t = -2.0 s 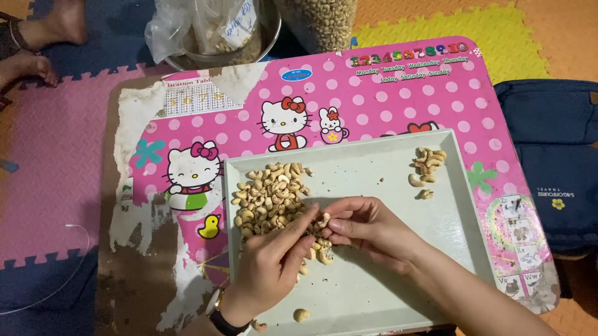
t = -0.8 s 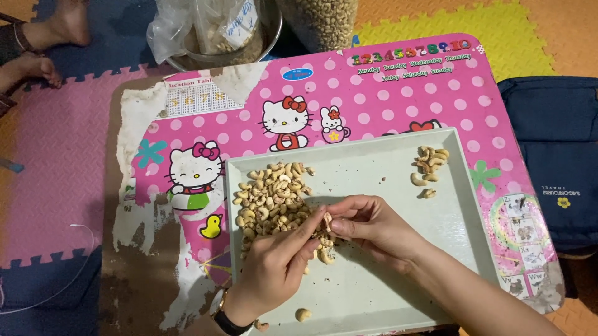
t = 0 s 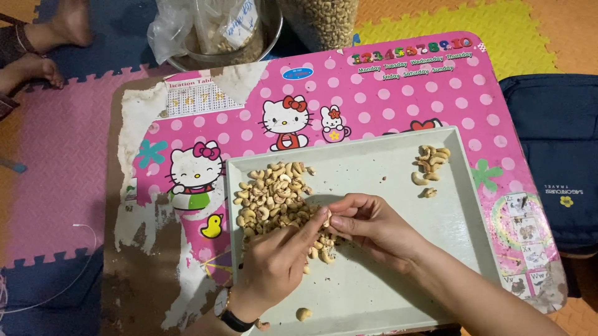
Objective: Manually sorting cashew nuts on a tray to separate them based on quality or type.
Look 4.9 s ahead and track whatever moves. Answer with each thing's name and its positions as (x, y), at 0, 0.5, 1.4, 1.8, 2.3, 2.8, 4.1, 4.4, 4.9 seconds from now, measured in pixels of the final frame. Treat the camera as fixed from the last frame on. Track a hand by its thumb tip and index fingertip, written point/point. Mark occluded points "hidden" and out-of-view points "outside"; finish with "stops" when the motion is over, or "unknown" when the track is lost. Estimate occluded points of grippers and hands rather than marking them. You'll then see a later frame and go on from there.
cashew nut: (327, 218) (323, 226) (326, 223) (324, 225) (329, 228) (326, 226) (322, 227) (321, 229) (327, 232)
right hand: (337, 222)/(332, 212) (332, 230)/(328, 219) (336, 224)/(332, 217) (335, 225)/(328, 217) (336, 224)/(322, 215) (334, 224)/(318, 213) (333, 223)/(327, 219) (331, 225)/(328, 221) (332, 231)/(331, 223)

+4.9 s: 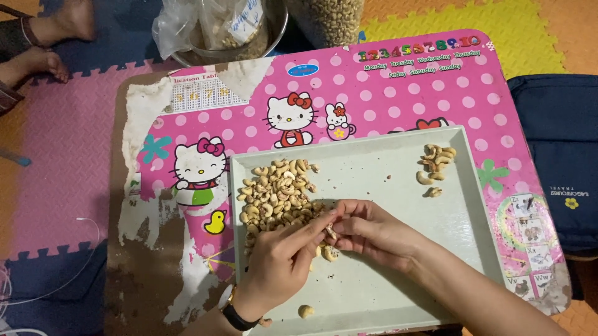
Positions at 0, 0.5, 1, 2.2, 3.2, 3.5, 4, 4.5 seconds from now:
left hand: (309, 243)/(334, 211) (313, 234)/(323, 207) (316, 234)/(317, 222) (318, 237)/(315, 233) (323, 241)/(317, 233) (317, 240)/(321, 236) (325, 245)/(317, 240) (324, 254)/(321, 250)
right hand: (336, 230)/(335, 222) (337, 226)/(329, 219) (327, 237)/(325, 227) (330, 237)/(321, 229) (324, 249)/(324, 236) (327, 245)/(324, 232) (331, 237)/(327, 228) (337, 241)/(328, 232)

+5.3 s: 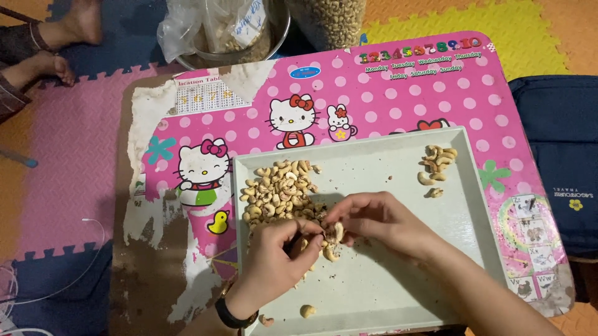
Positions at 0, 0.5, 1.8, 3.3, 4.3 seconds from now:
cashew nut: (338, 231) hidden (414, 173) stops
left hand: (318, 243)/(319, 237) (335, 266)/(341, 248) (321, 274)/(324, 259) (311, 256)/(318, 245) (319, 245)/(333, 210)
right hand: (345, 230)/(330, 223) (426, 179)/(428, 169) (301, 228)/(283, 213) (349, 215)/(336, 211) (351, 222)/(336, 211)

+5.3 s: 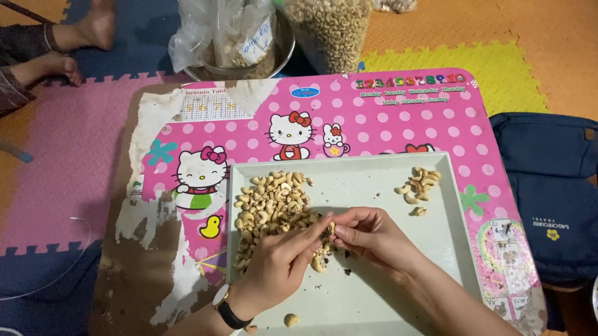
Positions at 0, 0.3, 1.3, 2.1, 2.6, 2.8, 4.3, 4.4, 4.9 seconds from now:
left hand: (314, 245)/(330, 212) (309, 243)/(330, 211) (308, 234)/(329, 211) (305, 226)/(329, 206) (311, 238)/(325, 203) (314, 239)/(326, 205) (313, 242)/(330, 204) (313, 241)/(330, 204) (304, 229)/(328, 207)

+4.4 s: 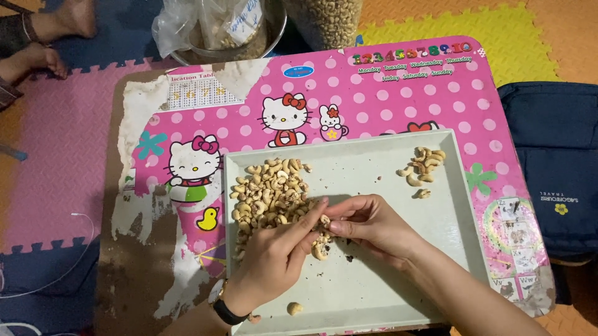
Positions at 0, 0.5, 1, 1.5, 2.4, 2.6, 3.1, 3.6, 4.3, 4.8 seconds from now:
small dark knife: hidden (284, 235) hidden hidden hidden hidden hidden (284, 236) (290, 246) (294, 253)
left hand: (309, 237)/(324, 198) (300, 224)/(324, 200) (311, 232)/(323, 199) (302, 234)/(322, 201) (308, 231)/(322, 197) (310, 231)/(320, 191) (313, 234)/(324, 194) (309, 231)/(326, 197) (309, 232)/(326, 200) (319, 250)/(319, 251)
right hand: (333, 228)/(328, 217) (333, 226)/(330, 218) (331, 229)/(327, 215) (329, 232)/(328, 217) (335, 227)/(326, 212) (334, 227)/(324, 211) (336, 225)/(326, 213) (334, 227)/(328, 216) (338, 221)/(325, 213) (417, 182)/(410, 169)

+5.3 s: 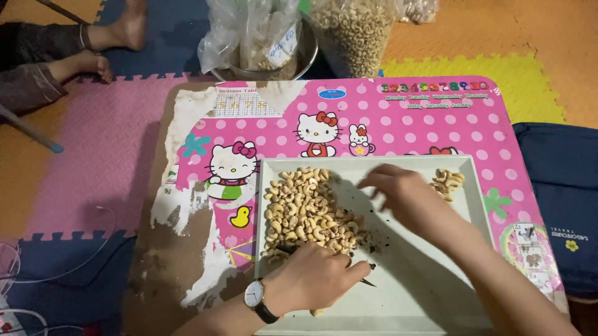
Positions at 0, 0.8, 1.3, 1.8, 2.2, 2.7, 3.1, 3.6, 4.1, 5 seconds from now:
small dark knife: (327, 265) (345, 280) (333, 263) (322, 247) (314, 235) stops
cashew nut: hidden (343, 193) (354, 228) (352, 229) (352, 231) (351, 232) (350, 231) (352, 228) (352, 224) (353, 223)
left hand: (349, 272)/(352, 267) (358, 289)/(369, 286) (342, 240)/(356, 209) (336, 237)/(356, 207) (328, 230)/(354, 208) (336, 235)/(357, 206) (327, 227)/(353, 207) (335, 229)/(353, 205) (340, 234)/(354, 204) (339, 233)/(352, 202)
right hand: (392, 204)/(362, 191) (350, 201)/(342, 192) (362, 228)/(348, 220) (359, 227)/(351, 223) (359, 227)/(348, 222) (357, 231)/(350, 225) (357, 229)/(346, 224) (359, 227)/(348, 219) (356, 238)/(348, 220) (357, 236)/(352, 217)

